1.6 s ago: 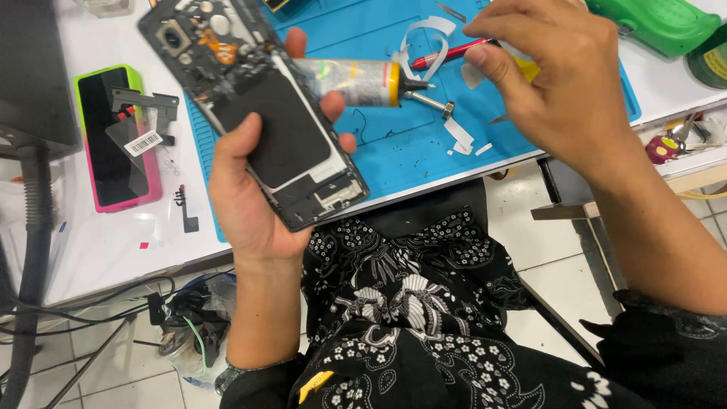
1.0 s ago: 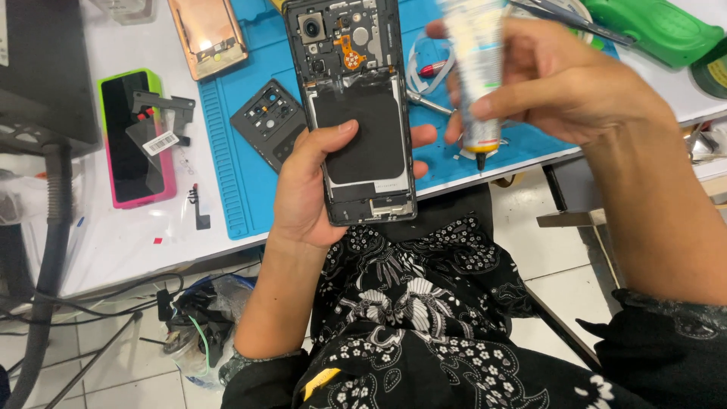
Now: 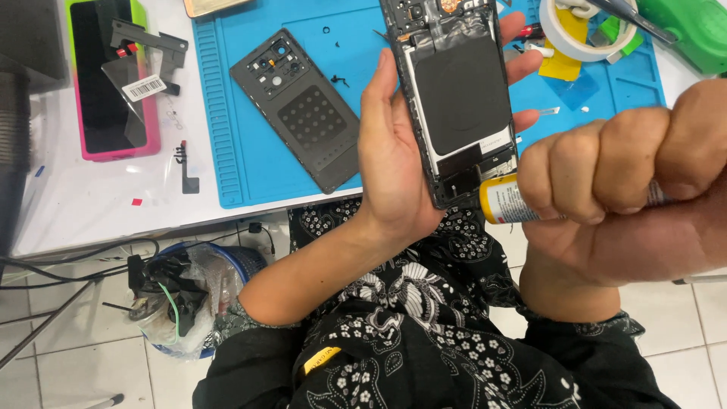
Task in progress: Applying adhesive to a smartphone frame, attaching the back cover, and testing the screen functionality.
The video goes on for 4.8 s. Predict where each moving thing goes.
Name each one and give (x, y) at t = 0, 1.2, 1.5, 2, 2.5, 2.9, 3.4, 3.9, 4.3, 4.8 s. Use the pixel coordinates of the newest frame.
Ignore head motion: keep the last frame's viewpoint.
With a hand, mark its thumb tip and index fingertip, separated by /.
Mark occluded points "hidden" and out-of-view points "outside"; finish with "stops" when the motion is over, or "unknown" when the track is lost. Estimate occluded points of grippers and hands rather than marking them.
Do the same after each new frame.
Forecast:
smartphone body: (451, 82) (450, 86) (449, 85) (451, 88) (450, 89) (450, 90) (448, 89) (447, 90) (445, 90) (459, 94)
yellow T-7000 glue tube: (568, 193) (566, 191) (596, 187) (598, 185) (618, 177) (628, 179) (641, 177) (649, 172) (650, 177) (666, 170)
left hand: (386, 48)/(500, 17) (385, 51)/(502, 20) (384, 51)/(501, 17) (387, 52)/(508, 28) (386, 53)/(509, 30) (384, 53)/(510, 32) (383, 51)/(509, 27) (385, 51)/(508, 27) (384, 50)/(509, 24) (404, 49)/(521, 26)
right hand: (725, 150)/(676, 186) (668, 159)/(671, 188) (719, 156)/(694, 184) outside/(698, 181) outside/(710, 177) outside/(722, 180) outside outside outside outside

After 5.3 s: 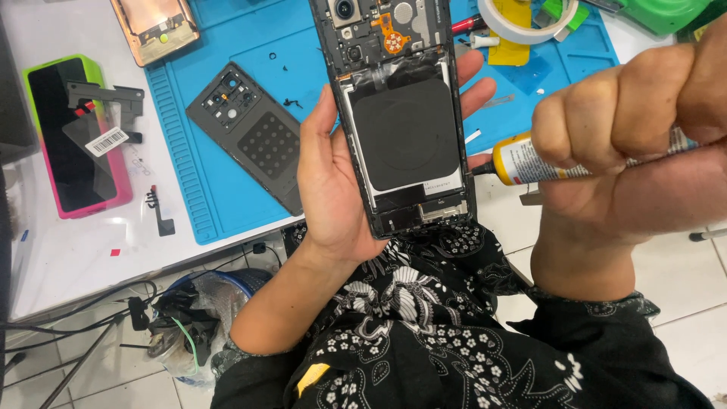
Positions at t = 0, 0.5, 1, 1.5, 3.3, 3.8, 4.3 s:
smartphone body: (395, 114) (397, 115) (403, 118) (411, 120) (432, 145) (440, 153) (445, 156)
yellow T-7000 glue tube: (585, 150) (584, 165) (594, 133) (603, 113) (625, 56) (630, 40) (634, 25)
left hand: (330, 81)/(447, 47) (329, 82)/(446, 48) (337, 85)/(456, 59) (349, 89)/(462, 68) (369, 117)/(475, 105) (378, 123)/(483, 115) (387, 127)/(486, 117)
right hand: (664, 105)/(695, 129) (693, 112)/(692, 146) (713, 67)/(707, 114) (707, 58)/(714, 95) outside/(719, 61) unknown

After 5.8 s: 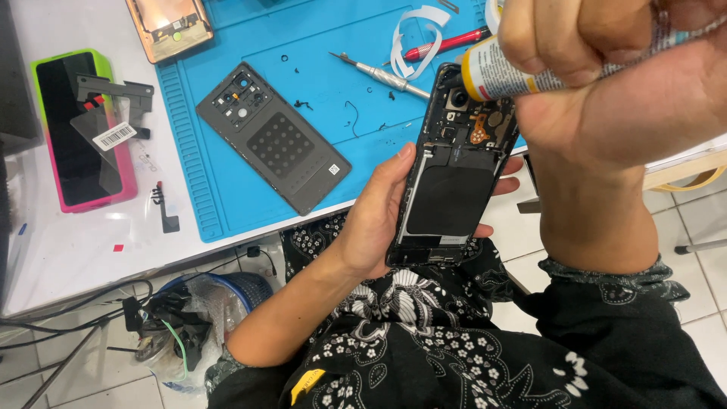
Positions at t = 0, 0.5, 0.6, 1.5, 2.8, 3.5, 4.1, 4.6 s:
smartphone body: (454, 168) (451, 167) (451, 166) (450, 163) (456, 153) (451, 150) (449, 145) (438, 136)
yellow T-7000 glue tube: (551, 59) (539, 99) (539, 103) (515, 146) (478, 212) (466, 230) (454, 248) (514, 278)
left hand: (413, 139)/(498, 144) (409, 141)/(492, 153) (409, 140)/(492, 154) (406, 141)/(475, 167) (406, 139)/(459, 155) (401, 135)/(452, 143) (397, 130)/(449, 133) (384, 112)/(475, 103)
right hand: outside/(643, 44) (716, 12)/(642, 77) (706, 19)/(638, 85) (648, 98)/(588, 142) (565, 220)/(507, 232) (513, 240)/(492, 251) (494, 269)/(477, 274) (557, 368)/(545, 317)

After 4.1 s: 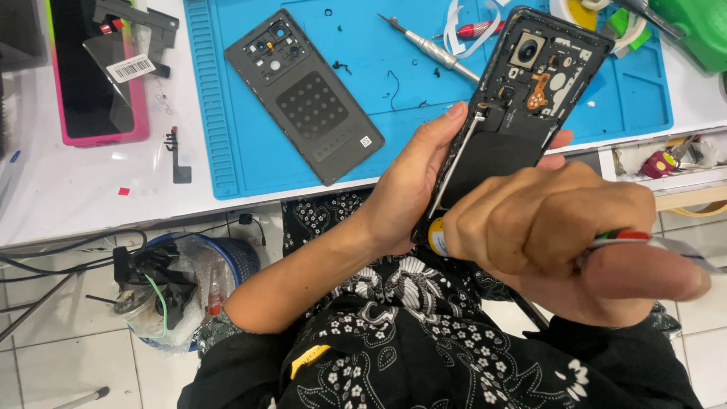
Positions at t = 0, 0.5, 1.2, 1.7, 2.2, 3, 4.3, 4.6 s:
smartphone body: (509, 132) (501, 120) (81, 131) (152, 143) (296, 183) (319, 135) (361, 88) (360, 87)
yellow T-7000 glue tube: (523, 240) (587, 281) (474, 33) (422, 97) stops
small white glue cap: hidden hidden hidden hidden hidden (499, 119) (466, 138) (467, 137)
left hand: (456, 107)/(508, 119) (450, 85)/(545, 90) outside/(116, 72) (74, 148)/(179, 87) (221, 158)/(340, 133) (246, 111)/(361, 91) (299, 47)/(394, 37) (302, 47)/(396, 38)
right hand: (674, 267)/(553, 271) outside/(626, 325) (452, 46)/outside (370, 88)/(390, 2) (565, 34)/(561, 11) (492, 132)/(505, 121) (455, 147)/(465, 147) (456, 147)/(466, 148)

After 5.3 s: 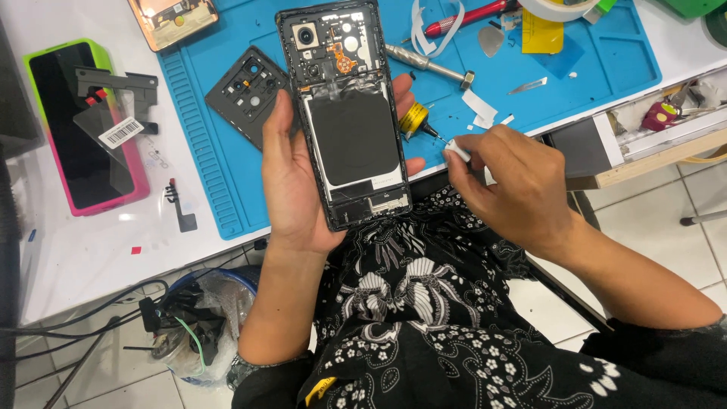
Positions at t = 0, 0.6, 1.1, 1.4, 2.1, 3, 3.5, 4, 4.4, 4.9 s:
smartphone body: (346, 118) (324, 118) (123, 196) (123, 204) (139, 198) (299, 151) (296, 159) (285, 173) (291, 181) (288, 178)
yellow T-7000 glue tube: (409, 115) (409, 115) outside (422, 4) stops
small white glue cap: (457, 149) (435, 149) stops
dark phone back cover: (250, 98) (250, 98) (250, 98) (250, 98) (307, 86) (507, 113) (482, 111) (471, 140) (449, 136) (314, 182)
left hand: (282, 96)/(370, 65) (253, 103)/(361, 71) (34, 237)/(137, 144) (38, 235)/(130, 145) (58, 225)/(141, 138) (210, 164)/(333, 86) (214, 173)/(314, 93) (205, 191)/(298, 104) (210, 198)/(297, 107) (227, 209)/(296, 140)
right hand: (449, 148)/(458, 152) (397, 130)/(427, 93) (468, 33)/(510, 7) (374, 103)/(390, 67) (338, 95)/(328, 59) (596, 96)/(451, 99) (562, 93)/(442, 90) (554, 123)/(425, 130) (465, 206)/(445, 74) (327, 227)/(314, 117)

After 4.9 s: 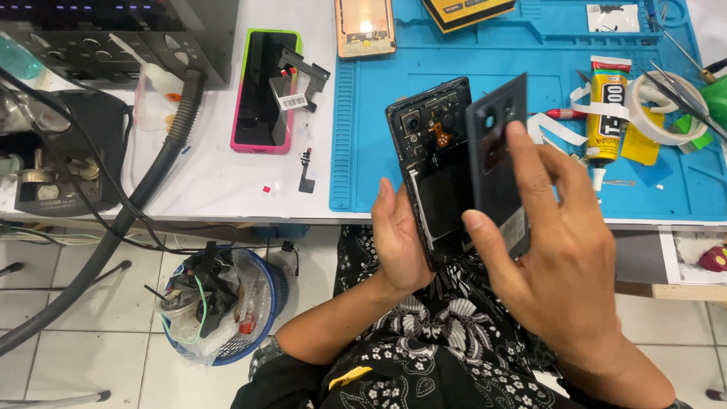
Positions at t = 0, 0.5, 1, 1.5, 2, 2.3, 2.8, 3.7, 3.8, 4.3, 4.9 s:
smartphone body: (437, 173) (449, 179) (450, 180) (448, 181) (449, 184) (453, 195) (493, 211) (526, 184) (522, 166) (595, 153) (553, 185)
dark phone back cover: (500, 170) (454, 180) (453, 180) (451, 181) (451, 184) (452, 195) (488, 212) (511, 182) (508, 164) hidden hidden
left hand: (383, 178)/(454, 148) (394, 183)/(451, 152) (395, 185)/(448, 150) (397, 186)/(447, 150) (408, 195)/(438, 262) (456, 203)/(479, 171) (478, 235)/(490, 197) (521, 213)/(520, 179) (527, 202)/(524, 162) (613, 188)/(579, 110) (572, 157)/(564, 119)
right hand: (475, 211)/(518, 129) (431, 209)/(456, 134) (429, 210)/(452, 137) (427, 211)/(449, 139) (427, 216)/(448, 147) (503, 167)/(535, 102) (533, 162)/(517, 146) (570, 144)/(575, 161) (577, 144)/(581, 124) (648, 206)/(554, 129) (558, 251)/(497, 198)

